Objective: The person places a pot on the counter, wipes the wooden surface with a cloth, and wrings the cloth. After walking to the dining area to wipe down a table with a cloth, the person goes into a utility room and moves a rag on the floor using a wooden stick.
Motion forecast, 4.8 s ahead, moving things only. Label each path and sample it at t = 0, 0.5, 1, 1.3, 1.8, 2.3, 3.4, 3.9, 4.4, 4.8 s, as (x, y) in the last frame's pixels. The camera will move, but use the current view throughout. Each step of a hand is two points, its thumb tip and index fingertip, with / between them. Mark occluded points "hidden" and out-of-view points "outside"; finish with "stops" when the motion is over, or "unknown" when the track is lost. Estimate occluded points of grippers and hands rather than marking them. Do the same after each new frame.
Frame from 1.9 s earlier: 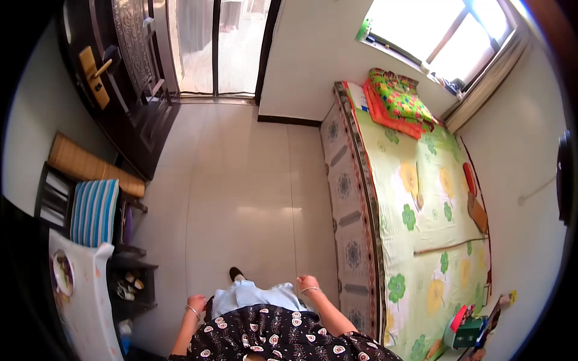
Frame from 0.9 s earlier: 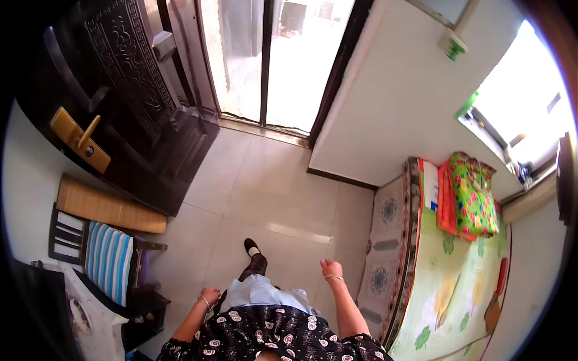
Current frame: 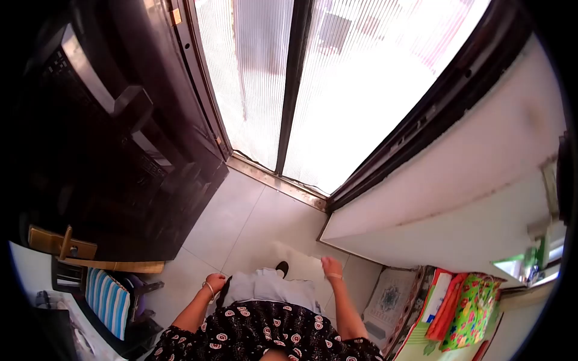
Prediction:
striped mesh door curtain panel: (251, 86) (251, 86) (251, 86) (243, 23) (204, 61) (201, 50) hidden hidden hidden hidden
striped mesh door curtain panel: (361, 95) (361, 95) (389, 74) (416, 109) hidden hidden hidden hidden hidden hidden
left hand: (224, 281)/(224, 278) (236, 212)/(237, 212) (296, 79)/(300, 71) (283, 46)/(282, 37) (244, 50)/(239, 50) (252, 41)/(249, 42) (255, 8)/(252, 8) outside outside outside
right hand: (322, 259)/(324, 261) (297, 85)/(298, 85) (355, 56)/(355, 57) (399, 72)/(402, 72) (386, 55)/(387, 58) (329, 20)/(329, 22) outside outside outside outside

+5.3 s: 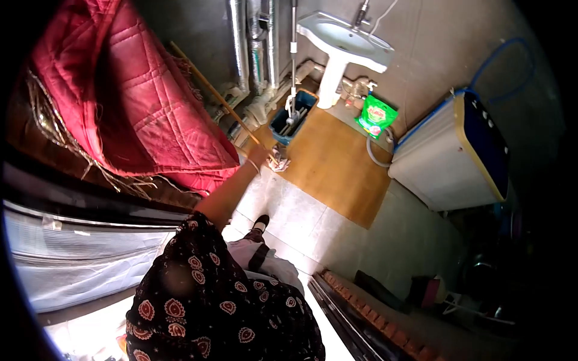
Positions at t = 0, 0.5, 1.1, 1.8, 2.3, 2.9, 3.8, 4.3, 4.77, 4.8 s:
long wooden stick: (219, 97) (222, 101) (359, 160) (371, 210) (369, 187) (363, 127) (350, 125) (352, 144) (358, 129) (358, 129)
pinkish rag: (277, 161) (277, 161) (297, 121) (372, 148) (369, 134) (369, 85) (365, 85) (363, 98) (372, 88) (371, 88)
left hand: (270, 152)/(266, 152) (216, 81)/(213, 84) (360, 155)/(352, 152) (362, 236)/(363, 237) (360, 216)/(360, 215) (361, 132)/(364, 132) (347, 128)/(352, 127) (349, 164)/(352, 159) (355, 135)/(357, 133) (354, 137)/(356, 135)
right hand: (441, 354)/outside outside (424, 292)/(425, 289) (384, 268)/(386, 264) (381, 226)/(381, 226) (369, 137)/(369, 137) (355, 133)/(355, 133) (350, 174)/(352, 174) (360, 135)/(359, 135) (359, 137)/(358, 137)

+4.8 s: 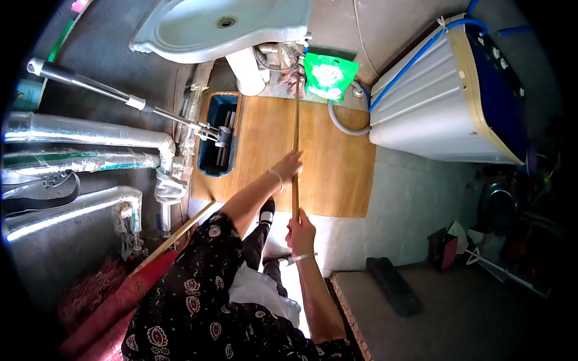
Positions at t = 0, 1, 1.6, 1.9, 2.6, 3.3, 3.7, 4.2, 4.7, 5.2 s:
long wooden stick: (296, 162) (267, 189) (296, 171) (295, 161) (312, 155) (315, 158) (319, 185) (330, 188) (324, 185) (339, 185)
pinkish rag: (293, 80) (269, 93) (275, 87) (285, 77) (304, 75) (312, 75) (306, 84) (313, 87) (310, 81) (332, 91)
left hand: (296, 178)/(298, 170) (276, 222)/(274, 208) (301, 193)/(302, 180) (297, 179)/(300, 167) (311, 175)/(311, 161) (315, 177)/(314, 162) (321, 227)/(323, 213) (330, 211)/(331, 196) (322, 231)/(330, 214) (325, 149)/(326, 130)
right hand: (292, 220)/(294, 209) (275, 274)/(280, 258) (302, 243)/(307, 233) (295, 226)/(297, 216) (317, 215)/(315, 206) (322, 217)/(321, 206) (331, 281)/(329, 270) (344, 263)/(343, 248) (330, 289)/(332, 280) (342, 263)/(338, 270)

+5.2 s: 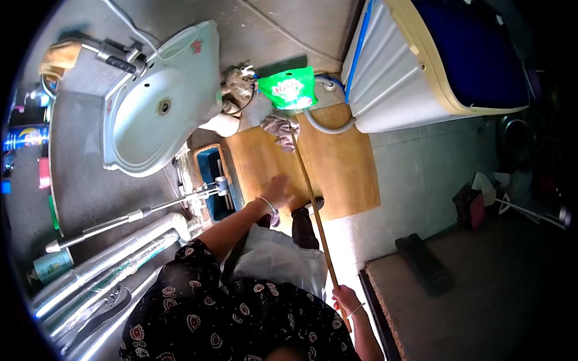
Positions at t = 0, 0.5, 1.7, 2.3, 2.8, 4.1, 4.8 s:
long wooden stick: (318, 221) (301, 184) (289, 160) (287, 159) (288, 132) (293, 131) (284, 137)
pinkish rag: (282, 131) (292, 121) (291, 117) (287, 113) (285, 90) (294, 91) (292, 96)
green detergent bag: (288, 89) (288, 89) (291, 98) (248, 129) (253, 122) stops
blue water hose: (355, 63) (355, 63) (355, 63) (355, 63) (355, 63) (308, 75) (305, 77)
left hand: (292, 196)/(288, 177) (283, 107)/(277, 88) (276, 96)/(277, 96) (232, 126)/(231, 124) (240, 118)/(238, 110) (264, 83)/(265, 79) (268, 89)/(267, 89)
right hand: (332, 290)/(333, 295) (306, 237)/(303, 242) (287, 181)/(284, 182) (285, 179)/(283, 179) (288, 135)/(287, 137) (292, 138)/(291, 138) (283, 151)/(281, 151)

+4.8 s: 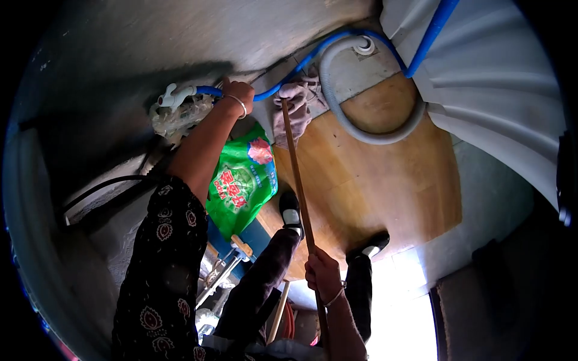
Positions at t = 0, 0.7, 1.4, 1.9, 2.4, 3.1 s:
long wooden stick: (305, 217) (326, 182) (329, 218) (350, 236) (401, 193) (366, 233)
pinkish rag: (296, 106) (292, 78) (307, 105) (348, 125) (406, 76) (385, 86)
blue water hose: (312, 56) (321, 39) (326, 42) (331, 42) stops
left hand: (243, 101)/(242, 99) (242, 66)/(236, 67) (258, 89)/(255, 81) (319, 126)/(317, 118) (407, 174)/(391, 157) (372, 234)/(365, 218)
right hand: (310, 256)/(307, 255) (327, 206)/(323, 205) (333, 270)/(334, 254) (347, 333)/(352, 313) (404, 226)/(409, 203) (356, 350)/(364, 330)

